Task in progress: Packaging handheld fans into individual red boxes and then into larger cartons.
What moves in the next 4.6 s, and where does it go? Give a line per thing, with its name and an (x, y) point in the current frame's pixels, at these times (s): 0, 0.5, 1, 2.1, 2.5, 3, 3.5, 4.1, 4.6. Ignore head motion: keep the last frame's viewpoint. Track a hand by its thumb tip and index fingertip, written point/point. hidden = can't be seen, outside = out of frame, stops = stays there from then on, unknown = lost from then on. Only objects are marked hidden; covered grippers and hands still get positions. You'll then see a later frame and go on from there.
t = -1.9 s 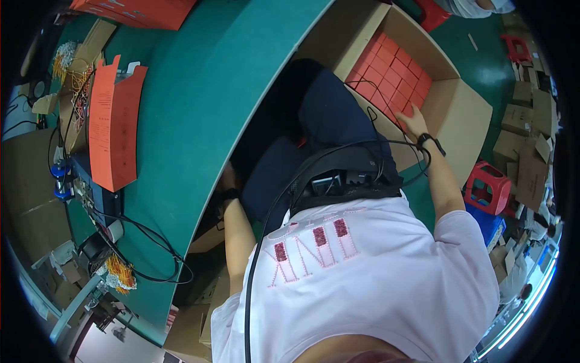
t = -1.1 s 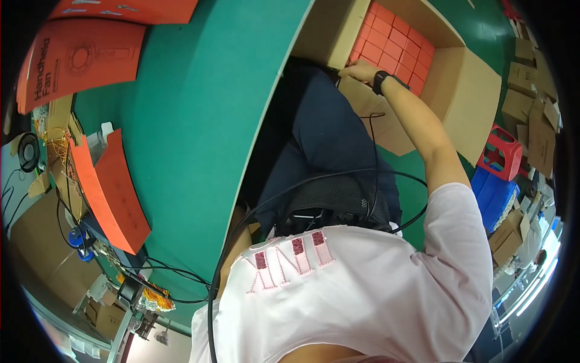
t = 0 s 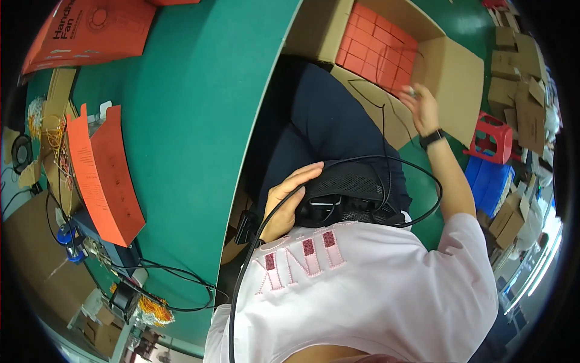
row of red fan boxes: hidden hidden hidden (364, 68) (364, 68) (362, 76) (361, 81) (356, 79) (377, 70)
red handheld fan box: hidden hidden hidden hidden (399, 89) (393, 95) (393, 102) (392, 98) (414, 91)
left hand: (304, 190)/(314, 166) (297, 174)/(301, 156) (313, 128)/(307, 110) (361, 61)/(349, 41) (358, 33)/(345, 35) (348, 53)/(328, 54) (348, 58)/(318, 53) (340, 55)/(311, 51) (353, 39)/(325, 33)
right hand: (417, 84)/(409, 84) (401, 133)/(403, 130) (359, 104)/(358, 99) (403, 84)/(402, 88) (420, 67)/(423, 75) (391, 90)/(391, 93) (392, 93)/(391, 98) (397, 87)/(392, 94) (423, 85)/(418, 95)

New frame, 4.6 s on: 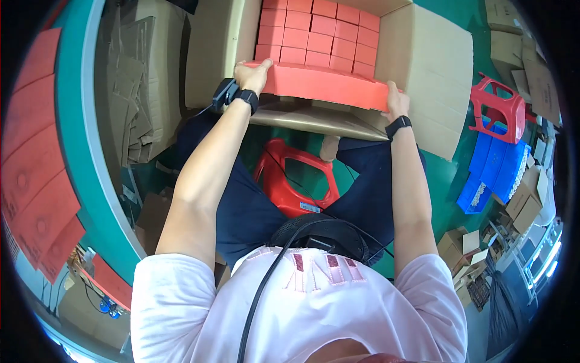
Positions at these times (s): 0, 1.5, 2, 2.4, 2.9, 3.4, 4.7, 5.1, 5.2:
row of red fan boxes: (317, 84) hidden (135, 334) (138, 339) (139, 300) (149, 333) stops
red handheld fan box: (376, 95) hidden (113, 360) (100, 336) (76, 261) (111, 314) outside (133, 324) (137, 325)
left hand: (272, 61)/(242, 63) (117, 332)/(107, 313) (160, 349)/(154, 337) (168, 338)/(149, 340) (175, 313)/(176, 320) (183, 319)/(186, 330) (150, 341)/(114, 323) (128, 296)/(110, 295) (130, 298)/(112, 295)

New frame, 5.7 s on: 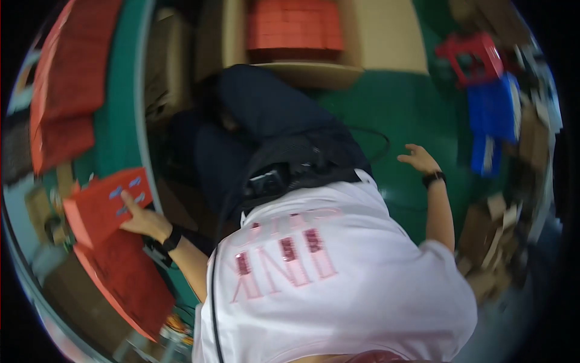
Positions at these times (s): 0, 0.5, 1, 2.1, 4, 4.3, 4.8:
red handheld fan box: (107, 204) (111, 187) (100, 194) (93, 159) (112, 131) (88, 165) (86, 151)
clear plastic tray: hidden hidden hidden hidden hidden (78, 181) (76, 155)
left hand: (121, 190)/(116, 189) (135, 177)/(99, 201) (128, 175)/(87, 200) (111, 144)/(67, 161) (118, 164)/(87, 174) (115, 154)/(87, 186) (120, 132)/(75, 167)
right hand: (401, 157)/(408, 144) (301, 350)/(167, 27) (85, 190)/(73, 190) (76, 157)/(72, 140) (59, 129)/(56, 124) (66, 141)/(62, 144) (96, 137)/(81, 123)

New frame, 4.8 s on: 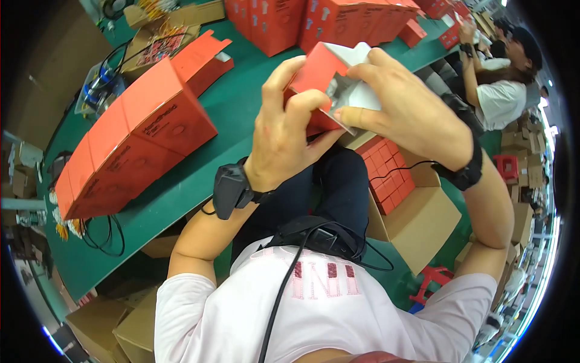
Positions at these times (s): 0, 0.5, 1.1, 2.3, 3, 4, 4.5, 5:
red handheld fan box: (322, 89) (330, 117) (265, 80) (253, 98) (248, 96) (275, 101) stops
white protective sleeve: hidden hidden (332, 90) (333, 80) (328, 74) (379, 124) (345, 141) (342, 156)
clear plastic tray: (341, 91) (370, 137) (336, 95) (348, 88) stops
left hand: (341, 127)/(323, 85) (330, 150)/(352, 90) (261, 96)/(278, 50) (315, 109)/(314, 79) (320, 103)/(304, 69) (327, 115)/(333, 98) (289, 131)/(301, 118) (306, 145)/(314, 122)
right hand: (352, 113)/(351, 80) (355, 142)/(353, 127) (354, 98)/(351, 91) (350, 67)/(356, 67) (341, 43)/(347, 46) (474, 135)/(470, 121) (446, 140)/(438, 136) (392, 164)/(379, 149)

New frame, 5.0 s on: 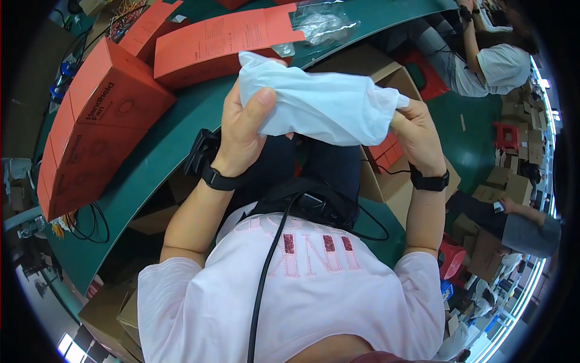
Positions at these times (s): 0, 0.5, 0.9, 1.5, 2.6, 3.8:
white protective sleeve: (319, 104) (268, 62) (274, 78) (268, 78) (341, 67) (417, 129)
gray handheld fan: hidden (357, 105) (330, 133) (312, 118) hidden hidden
left hand: (265, 92)/(281, 66) (151, 51)/(188, 27) (228, 48)/(274, 39) (240, 38)/(277, 33) (349, 76)/(354, 63) (402, 152)/(401, 120)
right hand: (384, 115)/(368, 97) (359, 138)/(353, 106) (331, 141)/(323, 120) (330, 152)/(334, 98) (373, 115)/(398, 70) (402, 121)/(378, 98)

